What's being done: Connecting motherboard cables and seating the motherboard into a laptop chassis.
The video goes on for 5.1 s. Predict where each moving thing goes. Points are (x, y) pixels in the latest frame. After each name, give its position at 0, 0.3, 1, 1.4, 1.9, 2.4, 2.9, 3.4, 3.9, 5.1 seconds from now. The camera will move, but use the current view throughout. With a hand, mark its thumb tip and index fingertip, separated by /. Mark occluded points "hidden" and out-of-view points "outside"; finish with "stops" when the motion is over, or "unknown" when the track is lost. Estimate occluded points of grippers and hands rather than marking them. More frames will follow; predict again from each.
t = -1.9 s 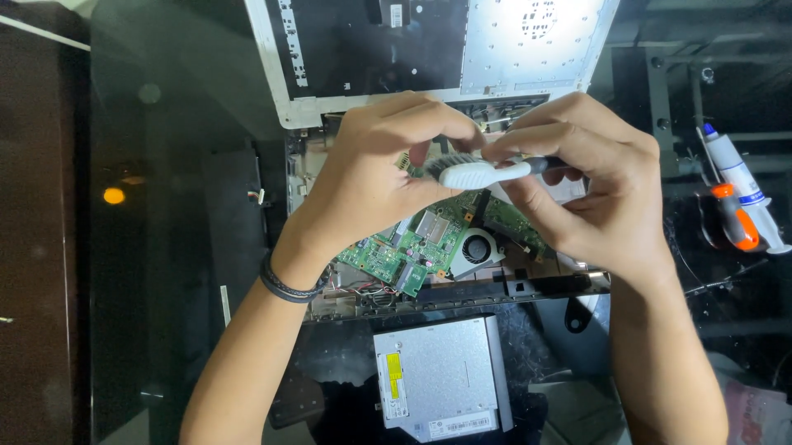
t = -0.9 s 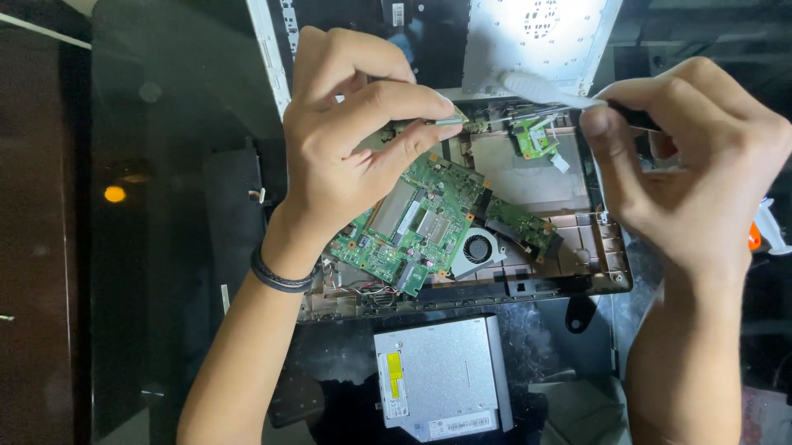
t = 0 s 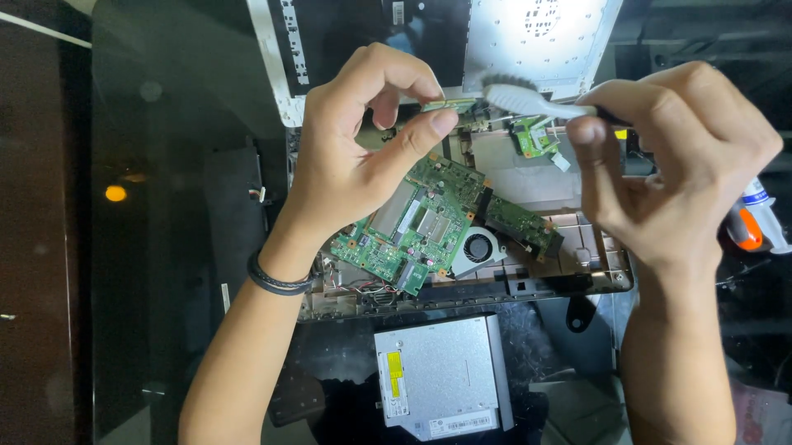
white and grey toothbrush: (594, 112) (592, 100) (525, 183) (552, 110) (552, 114) (535, 124) (551, 117) (533, 133) (552, 115) (486, 120)
small wireless card: (448, 105) (435, 97) (469, 153) (439, 113) (437, 111) (431, 117) (432, 115) (431, 129) (438, 126) (464, 170)
left hand: (444, 118)/(434, 110) (439, 111)/(427, 101) (483, 141)/(480, 146) (435, 103)/(435, 110) (432, 100)/(433, 107) (426, 97)/(430, 111) (419, 104)/(420, 120) (439, 112)/(421, 130) (434, 110)/(421, 132) (454, 134)/(451, 161)
right hand: (571, 122)/(580, 103) (579, 100)/(588, 91) (504, 153)/(510, 143) (554, 106)/(554, 111) (541, 114)/(545, 120) (534, 117)/(540, 126) (542, 115)/(549, 117) (534, 123)/(538, 129) (552, 109)/(563, 120) (485, 158)/(475, 164)

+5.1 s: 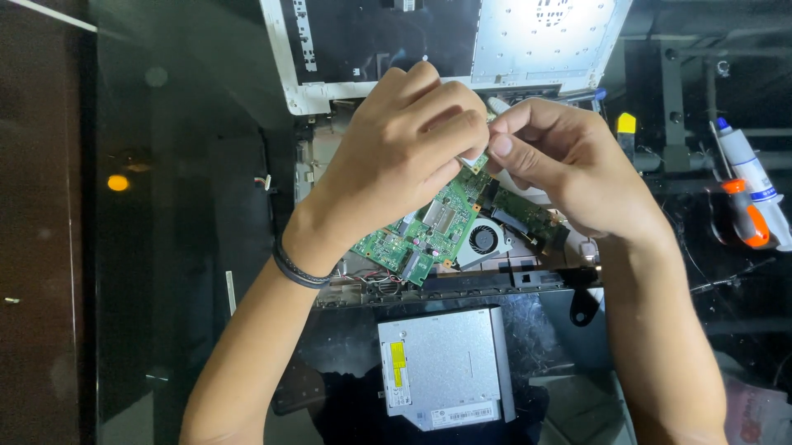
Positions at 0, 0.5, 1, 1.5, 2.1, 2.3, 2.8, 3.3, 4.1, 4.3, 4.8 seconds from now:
small wireless card: (475, 156) (478, 137) (465, 145) (461, 152) (467, 145) (468, 143) (508, 109) (594, 69) (454, 160) (451, 158) (451, 151)
green laptop motherboard: (431, 213) (431, 213) (429, 210) (439, 208) (442, 204) (441, 200) (420, 159) (411, 115) (420, 82) (419, 77) (413, 71)
left hand: (466, 119)/(463, 146) (379, 116)/(401, 112) (381, 150)/(387, 143) (399, 148)/(401, 129) (399, 141)/(407, 142) (400, 138)/(409, 137) (368, 97)/(381, 108) (334, 52)/(342, 54) (325, 34)/outside (317, 36)/outside (310, 38)/outside
right hand: (497, 144)/(486, 150) (497, 132)/(497, 137) (484, 140)/(483, 142) (476, 143)/(477, 154) (484, 138)/(484, 146) (487, 133)/(489, 145) (529, 105)/(526, 120) (621, 71)/(618, 85) (465, 151)/(473, 145) (463, 147)/(475, 142) (467, 150)/(480, 140)

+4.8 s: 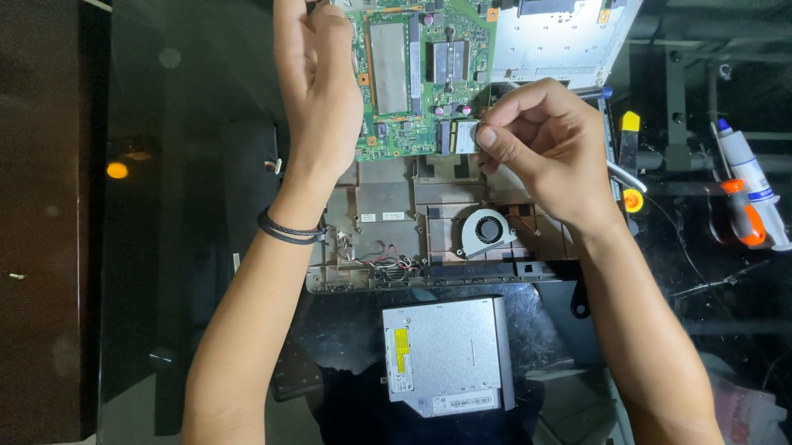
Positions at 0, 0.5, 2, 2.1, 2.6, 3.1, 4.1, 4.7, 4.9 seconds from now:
small wireless card: (464, 137) (468, 133) (463, 140) (463, 141) (464, 139) (463, 135) (466, 137) (466, 154) (467, 153)
green laptop motherboard: (436, 52) (430, 48) (442, 59) (442, 59) (441, 58) (445, 56) (444, 56) (463, 72) (474, 76)
left hand: (333, 20)/outside (322, 9)/outside (340, 19)/outside (339, 18)/outside (336, 21)/outside (339, 19)/outside (337, 23)/outside (363, 37)/outside (378, 48)/outside
right hand: (481, 137)/(493, 126) (483, 147)/(485, 123) (473, 138)/(485, 152) (473, 138)/(485, 151) (474, 137)/(488, 152) (471, 139)/(485, 152) (482, 133)/(486, 145) (714, 49)/(585, 78) (700, 48)/(605, 94)

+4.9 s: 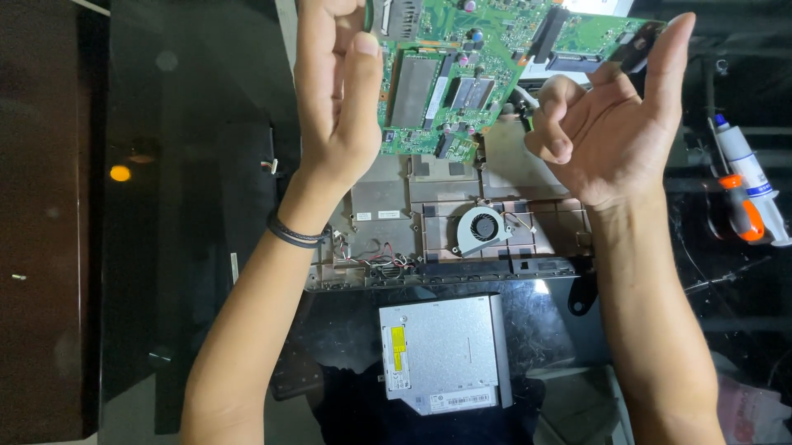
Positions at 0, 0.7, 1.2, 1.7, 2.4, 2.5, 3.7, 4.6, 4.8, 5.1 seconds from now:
green laptop motherboard: (464, 72) (453, 121) (423, 156) (405, 165) (400, 174) (399, 175) (387, 167) (380, 161) (380, 156) (370, 159)
left hand: (368, 45)/outside (342, 129)/(394, 120) (359, 87)/(374, 91) (323, 90)/(335, 98) (295, 96)/(288, 93) (291, 93)/(285, 93) (290, 62)/(286, 70) (290, 62)/(289, 78) stops
right hand: (690, 40)/(596, 88) (650, 97)/(553, 118) (573, 177)/(501, 145) (535, 191)/(482, 161) (495, 195)/(469, 179) (492, 198)/(462, 178) (478, 198)/(442, 174) (472, 192)/(435, 170) (472, 193)/(436, 172) (458, 189)/(425, 162)

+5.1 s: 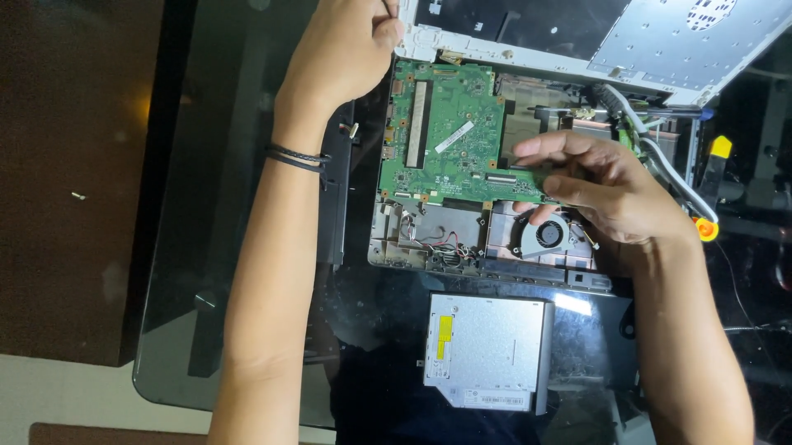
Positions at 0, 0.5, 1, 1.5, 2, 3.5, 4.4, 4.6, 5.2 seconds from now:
green laptop motherboard: (458, 141) (458, 141) (458, 141) (457, 142) (456, 143) (480, 152) stops
left hand: (393, 22)/(390, 40) (394, 25)/(392, 40) (394, 33)/(393, 36) (393, 33)/(396, 30) (395, 34)/(391, 39) (469, 205)/(490, 101) (472, 198)/(486, 109) (472, 196)/(489, 111) (472, 183)/(488, 106)
right hand: (545, 189)/(518, 155) (534, 190)/(513, 165) (519, 188)/(501, 168) (509, 203)/(498, 173) (504, 200)/(500, 174) (532, 129)/(531, 121) (524, 84)/(510, 77) stops

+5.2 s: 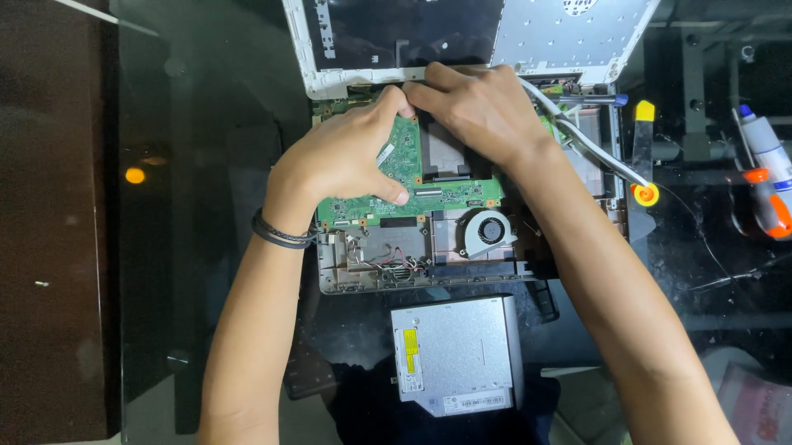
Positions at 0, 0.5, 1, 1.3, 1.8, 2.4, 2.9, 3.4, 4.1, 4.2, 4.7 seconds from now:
green laptop motherboard: (403, 164) (405, 163) (405, 163) (405, 163) (404, 162) (404, 162) (404, 165) (404, 165) (408, 169) (410, 170) (380, 151)
left hand: (402, 199)/(400, 124) (401, 198)/(401, 123) (403, 198)/(400, 124) (402, 198)/(402, 124) (404, 199)/(401, 125) (402, 198)/(402, 123) (403, 199)/(407, 127) (399, 194)/(401, 126) (405, 200)/(404, 139) (406, 199)/(413, 129) (460, 196)/(448, 183)
right hand: (438, 91)/(420, 96) (444, 84)/(432, 81) (424, 84)/(422, 98) (423, 86)/(415, 96) (424, 85)/(420, 94) (447, 88)/(439, 86) (453, 94)/(445, 91) (497, 173)/(493, 164) (500, 176)/(509, 170) stops

